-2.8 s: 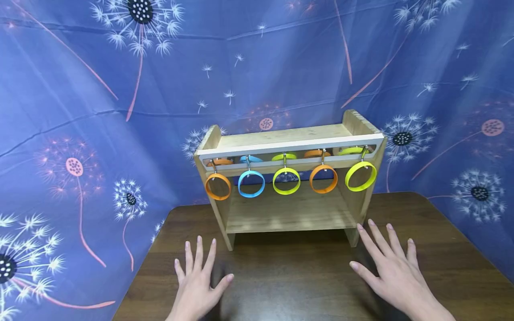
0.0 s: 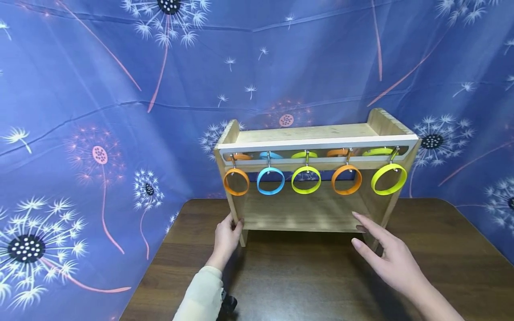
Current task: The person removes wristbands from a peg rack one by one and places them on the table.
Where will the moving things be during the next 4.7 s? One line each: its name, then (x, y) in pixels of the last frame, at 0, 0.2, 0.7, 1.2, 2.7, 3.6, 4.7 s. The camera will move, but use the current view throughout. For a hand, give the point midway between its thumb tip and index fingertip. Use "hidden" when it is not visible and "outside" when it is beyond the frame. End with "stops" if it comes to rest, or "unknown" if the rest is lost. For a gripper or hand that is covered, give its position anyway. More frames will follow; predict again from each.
right hand: (360, 230) (355, 226) (335, 223) (318, 220) (271, 212) (258, 201) (252, 192)

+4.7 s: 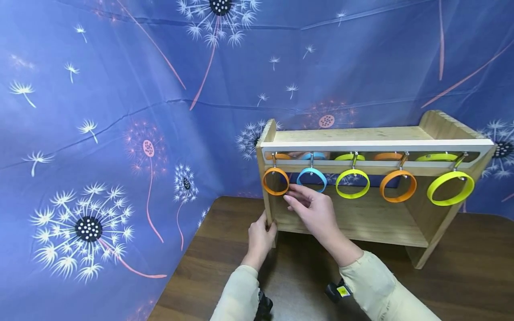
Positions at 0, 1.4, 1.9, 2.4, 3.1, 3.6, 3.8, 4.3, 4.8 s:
orange wristband: (275, 182) (276, 182) (277, 182) (277, 189) (288, 202) (304, 208) (310, 209) (330, 218) (343, 223)
right hand: (291, 193) (289, 189) (293, 188) (294, 190) (307, 204) (323, 211) (330, 213) (351, 222) (366, 229)

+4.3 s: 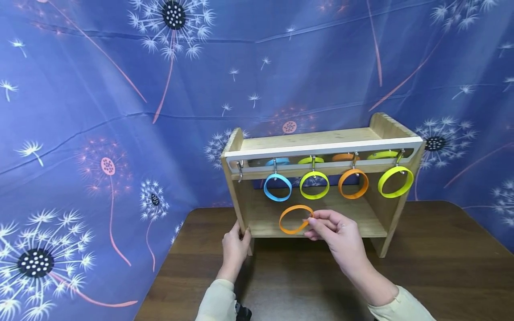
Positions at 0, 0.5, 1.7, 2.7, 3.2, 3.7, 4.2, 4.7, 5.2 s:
orange wristband: (296, 219) (308, 223) (335, 231) (365, 247) (379, 252) (388, 259) (394, 262) (397, 264) (398, 266)
right hand: (315, 222) (329, 227) (357, 236) (388, 253) (403, 261) (410, 266) (415, 270) (417, 271) (418, 274)

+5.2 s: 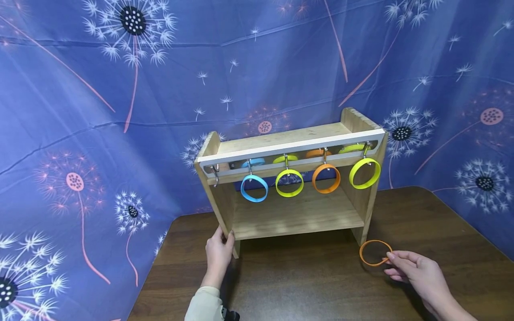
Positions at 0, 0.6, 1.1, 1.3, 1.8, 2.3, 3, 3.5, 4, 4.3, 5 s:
right hand: (394, 258) (395, 264) (395, 266) (395, 267) (397, 267) (397, 266) (392, 261) (384, 257) (378, 254) (373, 251) (364, 246)

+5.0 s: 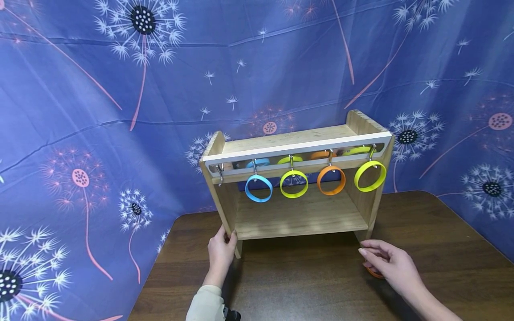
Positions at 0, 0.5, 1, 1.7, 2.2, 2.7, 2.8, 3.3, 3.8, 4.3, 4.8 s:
right hand: (368, 250) (364, 247) (361, 244) (350, 239) (344, 234) (336, 232) (335, 231) (331, 230) (326, 229) (321, 228) (318, 226)

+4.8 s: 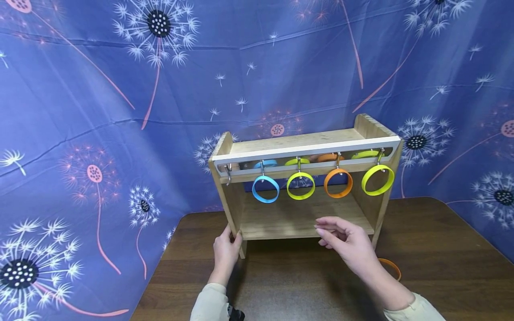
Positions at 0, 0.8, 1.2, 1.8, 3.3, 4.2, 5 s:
right hand: (324, 228) (318, 224) (313, 222) (309, 216) (296, 207) (290, 201) (284, 198)

